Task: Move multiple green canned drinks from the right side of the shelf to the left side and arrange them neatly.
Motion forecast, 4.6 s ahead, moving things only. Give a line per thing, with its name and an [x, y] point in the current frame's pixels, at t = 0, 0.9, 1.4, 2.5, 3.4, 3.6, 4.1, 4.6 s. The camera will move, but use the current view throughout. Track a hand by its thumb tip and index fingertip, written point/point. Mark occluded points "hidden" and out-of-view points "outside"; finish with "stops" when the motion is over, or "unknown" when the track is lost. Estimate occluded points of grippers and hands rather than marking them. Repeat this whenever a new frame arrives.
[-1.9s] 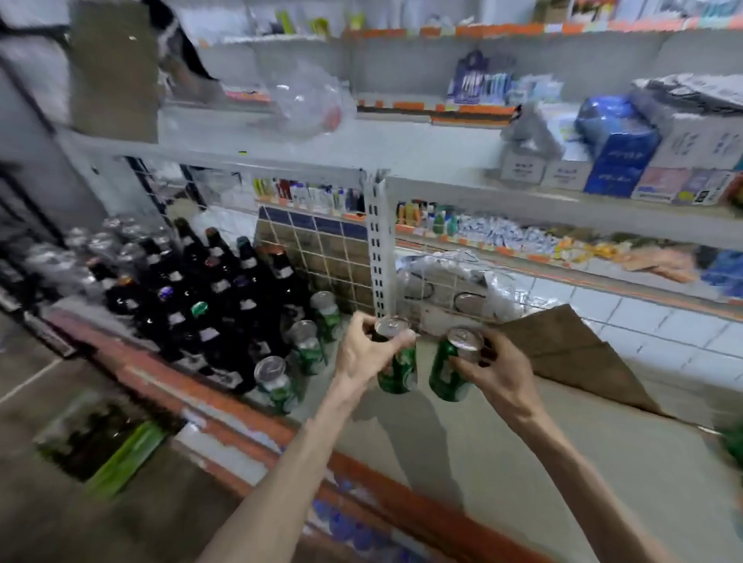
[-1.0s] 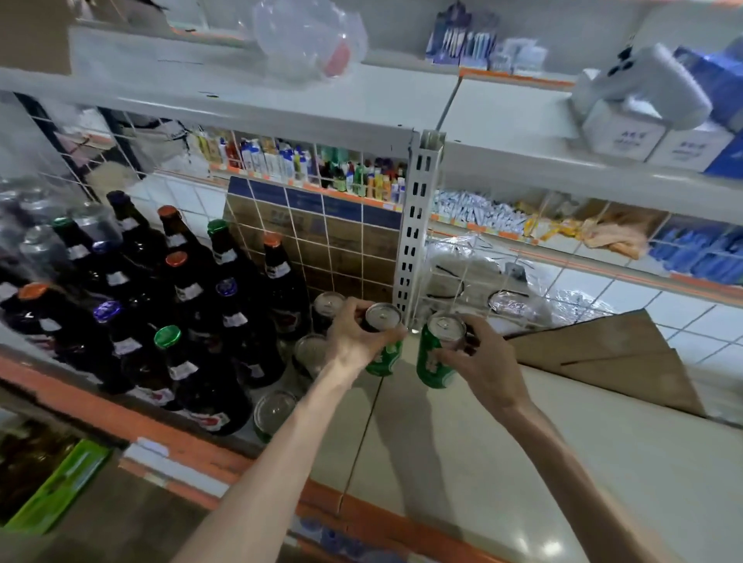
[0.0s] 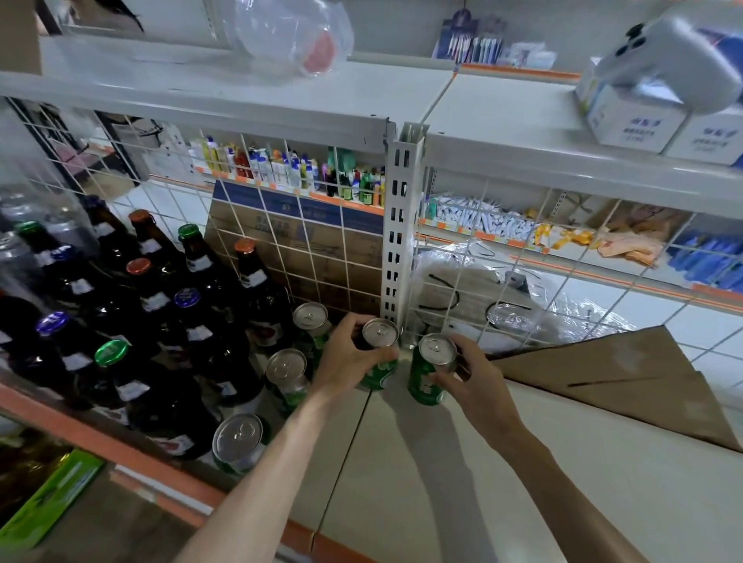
green drink can: hidden hidden hidden outside outside [710, 501] [396, 457] [336, 428]
green drink can: hidden hidden hidden outside outside outside outside [417, 499]
left hand: [402, 352]/[380, 323] [407, 356]/[373, 314] [455, 370]/[446, 356] outside outside [713, 510]/[729, 463] [412, 464]/[393, 400] [345, 433]/[339, 375]
right hand: [429, 379]/[440, 338] [436, 381]/[452, 339] [499, 427]/[520, 397] outside outside outside [536, 493]/[584, 462] [415, 451]/[458, 432]

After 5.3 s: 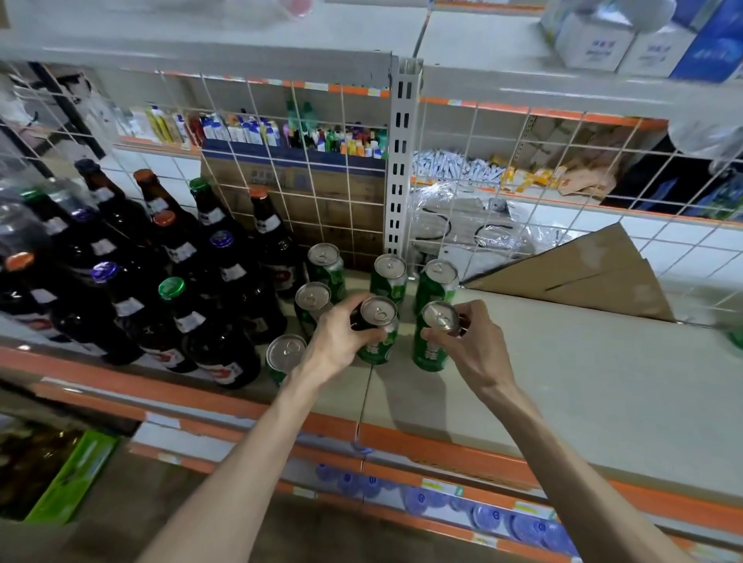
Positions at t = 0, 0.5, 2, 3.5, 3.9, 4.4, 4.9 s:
green drink can: outside outside outside outside [657, 338] [452, 387] [369, 387]
green drink can: outside outside outside outside outside [555, 381] [464, 392]
left hand: [386, 334]/[378, 298] [383, 338]/[375, 301] outside outside [706, 338]/[648, 299] [475, 380]/[438, 340] [382, 384]/[364, 344]
right hand: [423, 330]/[451, 313] [425, 341]/[453, 321] outside outside outside [563, 388]/[559, 351] [464, 398]/[467, 365]

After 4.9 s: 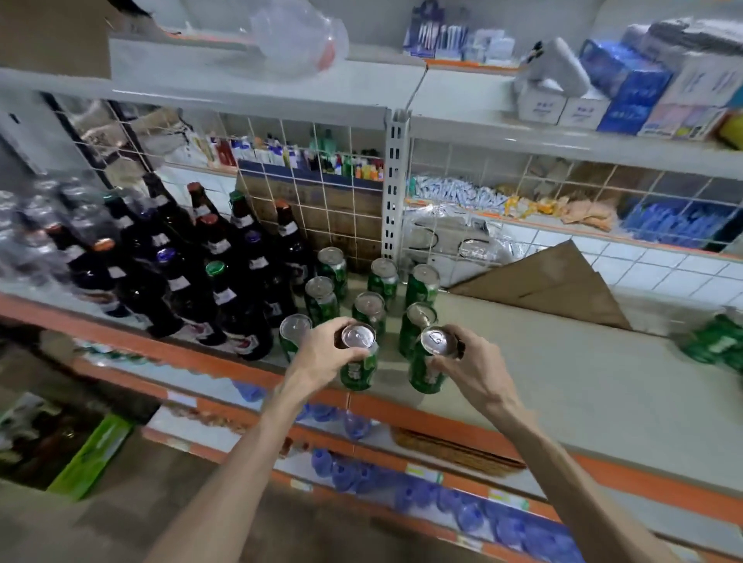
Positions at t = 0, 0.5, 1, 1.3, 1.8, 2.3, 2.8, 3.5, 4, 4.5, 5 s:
green drink can: [431, 360] [413, 370] stops
left hand: [368, 353]/[357, 323] [366, 354]/[355, 323] [363, 354]/[356, 323] [358, 364]/[355, 330] [358, 365]/[352, 330] [514, 361]/[507, 324] outside outside outside outside outside
right hand: [430, 363]/[434, 339] [409, 372]/[417, 343] [409, 368]/[422, 338] [407, 373]/[418, 339] [405, 373]/[418, 340] [550, 381]/[570, 360] outside outside outside outside outside

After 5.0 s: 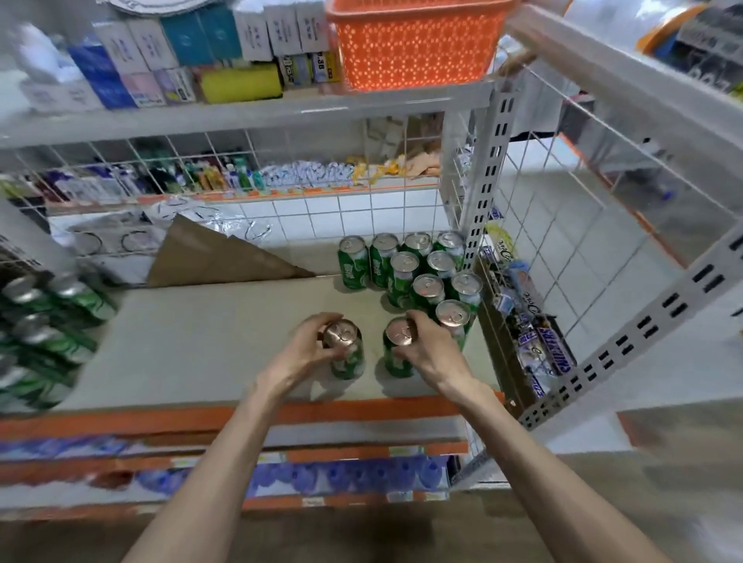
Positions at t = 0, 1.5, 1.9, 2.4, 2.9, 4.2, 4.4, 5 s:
green drink can: [344, 348] [96, 307] [128, 294] stops
green drink can: [401, 346] [153, 302] [167, 288] [173, 289] stops
left hand: [346, 357]/[340, 318] [81, 307]/[80, 279] [117, 289]/[118, 267] [117, 287]/[119, 265] [118, 292]/[120, 267] [337, 298]/[337, 288] [387, 306]/[389, 287] [433, 306]/[428, 277]
right hand: [393, 347]/[404, 317] [122, 299]/[131, 275] [144, 284]/[151, 266] [154, 285]/[157, 267] [157, 291]/[158, 271] [382, 312]/[398, 301] [442, 314]/[459, 309] [431, 325]/[462, 304]

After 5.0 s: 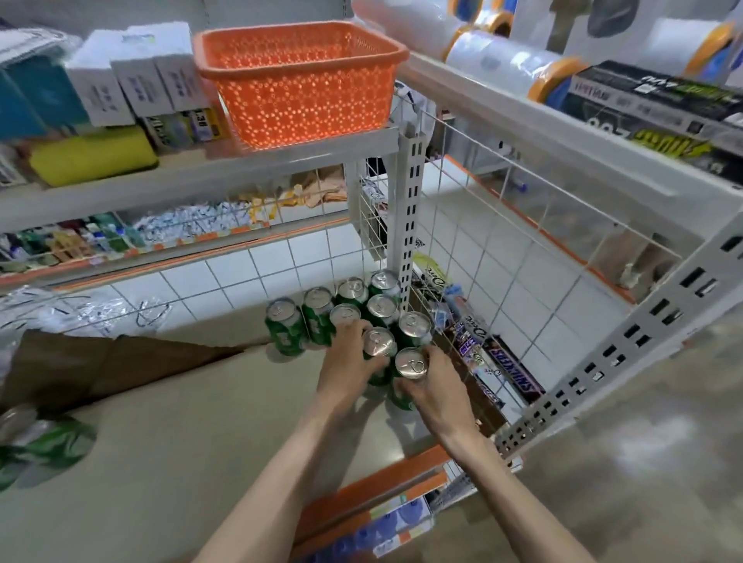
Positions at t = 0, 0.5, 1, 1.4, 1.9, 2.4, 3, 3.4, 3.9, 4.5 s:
green drink can: [378, 354] [365, 370] [192, 406] outside outside outside outside outside outside outside
green drink can: [409, 376] [409, 377] [262, 392] [61, 480] outside outside [4, 516] [11, 511] [14, 505] [14, 505]
left hand: [390, 359]/[376, 328] [378, 372]/[364, 341] [197, 406]/[181, 372] outside outside outside outside outside [108, 415]/[112, 399] [297, 333]/[285, 318]
right hand: [394, 382]/[418, 348] [395, 378]/[409, 346] [240, 395]/[250, 362] [21, 499]/[38, 452] outside outside outside outside [172, 450]/[208, 402] [331, 342]/[355, 308]

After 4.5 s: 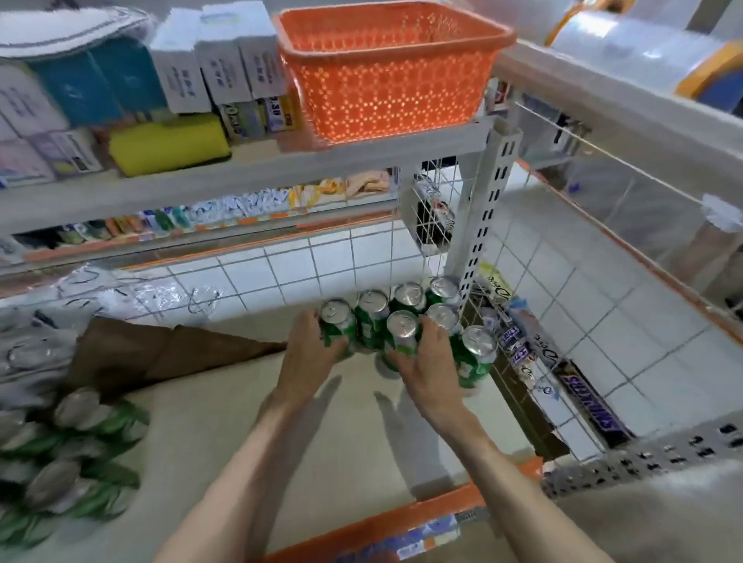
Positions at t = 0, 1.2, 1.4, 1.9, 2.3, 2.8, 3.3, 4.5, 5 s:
green drink can: [338, 326] [243, 390] [148, 453] outside outside outside outside hidden hidden
green drink can: [402, 339] [317, 372] [246, 421] [83, 543] [94, 546] [86, 552] [87, 550] hidden hidden
left hand: [354, 339]/[342, 323] [244, 387]/[212, 376] [133, 463]/[93, 450] outside outside outside outside [374, 355]/[355, 333] [389, 312]/[361, 298]
right hand: [389, 352]/[415, 317] [290, 377]/[311, 352] [197, 444]/[227, 405] outside outside/[15, 561] outside/[21, 548] outside/[26, 546] [444, 354]/[461, 330] [427, 326]/[448, 311]

